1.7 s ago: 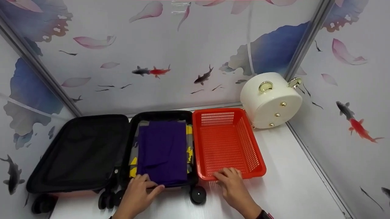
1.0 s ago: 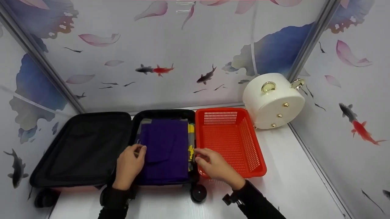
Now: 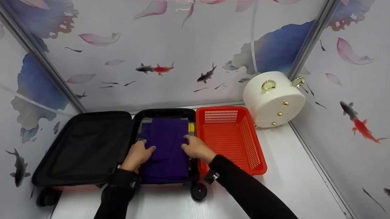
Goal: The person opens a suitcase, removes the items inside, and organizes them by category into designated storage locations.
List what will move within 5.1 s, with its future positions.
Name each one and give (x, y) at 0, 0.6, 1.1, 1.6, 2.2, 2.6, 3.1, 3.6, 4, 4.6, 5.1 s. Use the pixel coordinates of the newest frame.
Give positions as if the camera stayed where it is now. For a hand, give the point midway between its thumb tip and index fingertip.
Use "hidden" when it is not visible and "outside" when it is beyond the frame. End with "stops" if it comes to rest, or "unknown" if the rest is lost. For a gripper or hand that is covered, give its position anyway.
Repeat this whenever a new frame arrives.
purple folded garment: (165, 150) (172, 142) (196, 136) (217, 136) (225, 143) (228, 140) stops
yellow and grey camouflage garment: (191, 128) (191, 128) (191, 128) (191, 128) (191, 128) (191, 128) (166, 147) (165, 146) (161, 143) (158, 139) (162, 134)
left hand: (153, 143) (162, 131) (188, 127) (213, 132) (211, 139) (180, 134) (149, 139) (147, 139) (143, 128) (151, 126) (154, 120)
right hand: (186, 141) (188, 134) (212, 126) (229, 127) (240, 140) (211, 140) (186, 146) (184, 149) (184, 143) (185, 139) (181, 132)

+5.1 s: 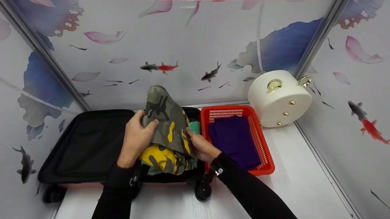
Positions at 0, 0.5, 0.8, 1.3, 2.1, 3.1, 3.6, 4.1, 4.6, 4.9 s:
yellow and grey camouflage garment: (167, 133) (180, 134) (198, 132) (227, 132) (227, 143) stops
green tie-dye garment: (193, 131) (193, 131) (193, 131) (193, 131) (193, 131) (171, 146) (172, 143) (173, 145) (173, 137) (177, 132)
left hand: (159, 118) (167, 119) (184, 119) (209, 125) (202, 132) (152, 136) (154, 130) (164, 124) (164, 116) (164, 112)
right hand: (185, 131) (202, 126) (222, 119) (251, 118) (244, 121) (189, 142) (189, 140) (191, 141) (190, 138) (199, 129)

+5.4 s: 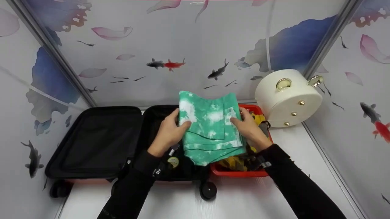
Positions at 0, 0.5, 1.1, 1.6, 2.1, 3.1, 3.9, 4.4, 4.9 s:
green tie-dye garment: (211, 128) (233, 128) (242, 135) (242, 137) (235, 111) stops
red plastic basket: (241, 145) (241, 145) (241, 145) (241, 145) (241, 145) (241, 135) (236, 115) stops
left hand: (188, 114) (206, 118) (217, 129) (220, 138) (204, 160) (189, 182) stops
right hand: (235, 112) (258, 112) (266, 121) (261, 130) (248, 142) (233, 166) (230, 142) (230, 138) (266, 96)

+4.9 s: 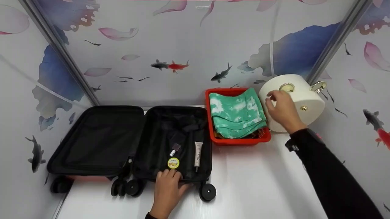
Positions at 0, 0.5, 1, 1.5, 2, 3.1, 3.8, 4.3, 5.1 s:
cream cosmetic organizer with drawers: (292, 103) (289, 103) (289, 105) (293, 112) (299, 123) (304, 154) (294, 166) (283, 167) (278, 168)
left hand: (189, 182) (189, 181) (188, 181) (188, 182) (188, 182) (189, 182) (189, 182) (188, 182) (217, 173)
right hand: (268, 100) (290, 85) (288, 91) (288, 100) (292, 115) (295, 125) (281, 130) (271, 129) (262, 136)

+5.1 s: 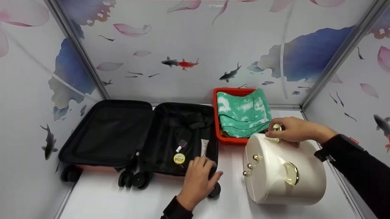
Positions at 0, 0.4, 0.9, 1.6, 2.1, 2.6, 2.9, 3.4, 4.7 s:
small round yellow tin: (179, 159) (179, 159) (179, 159) (179, 159) (181, 159) (183, 158) (183, 158) (191, 149) (254, 161)
left hand: (223, 170) (260, 161) (258, 158) (235, 158) (213, 149) (185, 160) (185, 158) (193, 150) (251, 160)

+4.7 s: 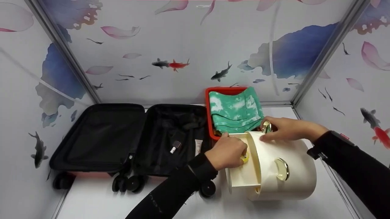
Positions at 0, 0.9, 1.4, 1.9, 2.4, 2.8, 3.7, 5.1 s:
left hand: (244, 158) (223, 148) (229, 157) (244, 156) (252, 157) (247, 166) (236, 166) (200, 147)

